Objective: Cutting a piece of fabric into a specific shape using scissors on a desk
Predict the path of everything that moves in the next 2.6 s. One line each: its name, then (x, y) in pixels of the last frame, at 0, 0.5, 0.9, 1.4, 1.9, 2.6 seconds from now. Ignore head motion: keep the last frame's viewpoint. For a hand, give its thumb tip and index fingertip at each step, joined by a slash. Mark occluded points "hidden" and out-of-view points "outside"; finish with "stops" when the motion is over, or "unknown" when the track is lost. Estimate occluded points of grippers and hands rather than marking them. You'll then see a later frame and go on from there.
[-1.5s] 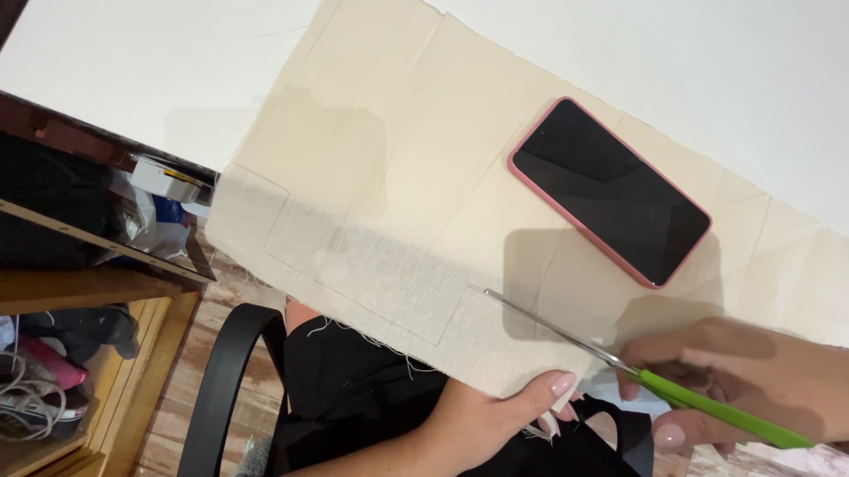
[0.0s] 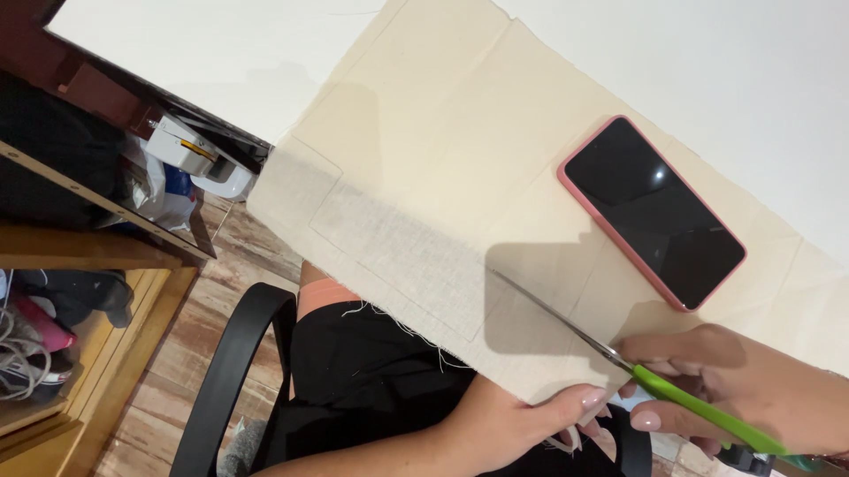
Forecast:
green-handled scissors: (639, 374) (632, 364) (614, 353) (612, 351) (634, 349) (607, 222)
beige fabric piece: (497, 212) (498, 209) (495, 210) (492, 212) (489, 210) (466, 208)
left hand: (590, 391)/(603, 360) (592, 393)/(602, 370) (598, 396)/(608, 380) (600, 398)/(605, 382) (529, 340)/(540, 309) (534, 339)/(538, 306)
right hand: (620, 412)/(639, 412) (613, 406)/(651, 409) (597, 402)/(618, 394) (591, 393)/(647, 386) (651, 404)/(612, 378) (670, 244)/(616, 254)

